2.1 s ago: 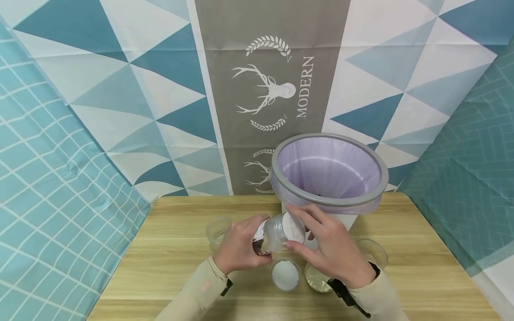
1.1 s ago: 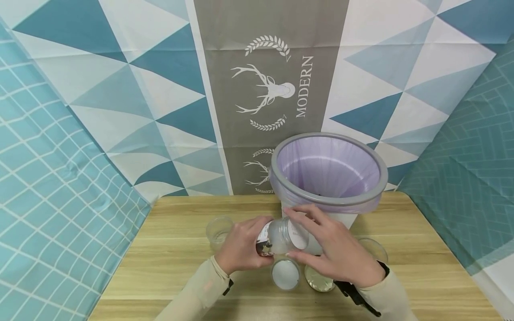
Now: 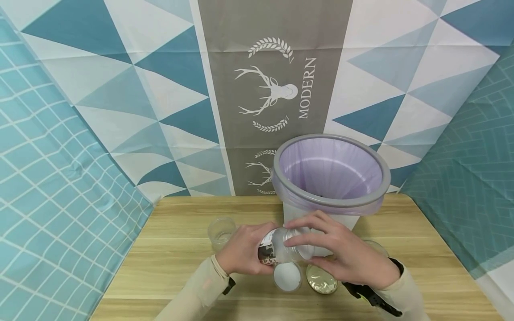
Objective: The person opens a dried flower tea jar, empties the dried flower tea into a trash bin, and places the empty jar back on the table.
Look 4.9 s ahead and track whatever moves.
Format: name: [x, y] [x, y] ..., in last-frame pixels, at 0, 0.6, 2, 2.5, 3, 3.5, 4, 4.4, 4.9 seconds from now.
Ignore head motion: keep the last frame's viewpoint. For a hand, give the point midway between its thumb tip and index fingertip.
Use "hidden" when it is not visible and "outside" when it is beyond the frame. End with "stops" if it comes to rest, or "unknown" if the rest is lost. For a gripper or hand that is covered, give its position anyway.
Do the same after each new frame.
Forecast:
clear plastic jar with label: [274, 246] [273, 246] [270, 239] [269, 239] [268, 239] [268, 239] [268, 238] [266, 235] [258, 210]
clear jar lid with white liner: [303, 243] [314, 243] [352, 262] [351, 272] [350, 274] stops
left hand: [275, 254] [269, 256] [266, 247] [265, 247] [265, 248] [265, 247] [264, 247] [262, 242] [255, 217]
right hand: [292, 256] [308, 245] [338, 266] [340, 275] [339, 276] [338, 278] [336, 281] [331, 274] [345, 233]

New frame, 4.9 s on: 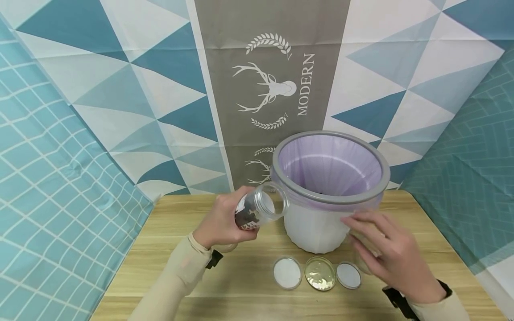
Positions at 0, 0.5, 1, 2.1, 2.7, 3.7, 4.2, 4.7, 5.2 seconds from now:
clear plastic jar with label: [257, 209] [259, 190] [260, 178] [272, 129] [274, 131] [276, 134] [276, 133] [275, 134] [273, 131]
dark dried flower tea: hidden hidden hidden hidden [269, 145] [290, 148] stops
left hand: [254, 215] [255, 197] [254, 183] [261, 128] [267, 123] [270, 119] stops
right hand: [343, 231] [330, 197] [328, 204] stops

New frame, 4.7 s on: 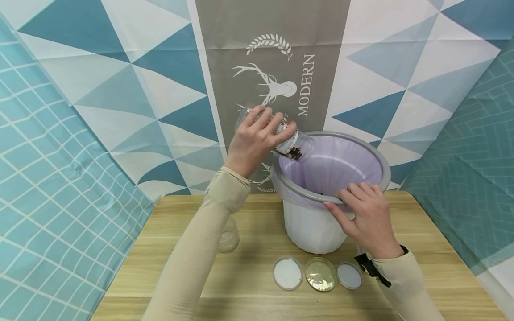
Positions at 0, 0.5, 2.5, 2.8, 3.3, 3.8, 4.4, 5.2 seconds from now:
clear plastic jar with label: [275, 134] [273, 131] [280, 132] [281, 131] [282, 130] [284, 130] [285, 131] [286, 134]
dark dried flower tea: [294, 153] [292, 150] [295, 160] [296, 160] [295, 160] [301, 158] [308, 170] hidden
left hand: [275, 121] [274, 117] [285, 125] [289, 125] [293, 125] [296, 121] [293, 125] [286, 123]

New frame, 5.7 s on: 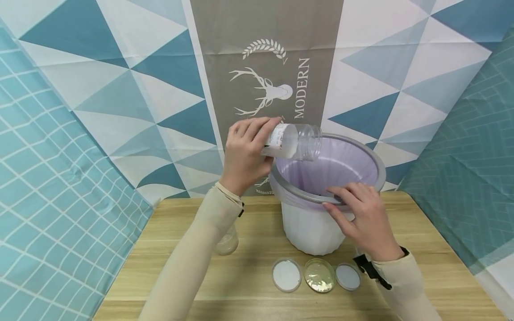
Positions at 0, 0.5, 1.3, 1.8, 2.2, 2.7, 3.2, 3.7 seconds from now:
clear plastic jar with label: [282, 141] [271, 162] [251, 213] [247, 217] [250, 221] [253, 224] [254, 226] hidden
left hand: [270, 133] [266, 164] [252, 215] [247, 218] [249, 221] [251, 223] [253, 226] unknown
right hand: [323, 201] [309, 189] [251, 221] [245, 227] [246, 229] [248, 231] [250, 234] unknown

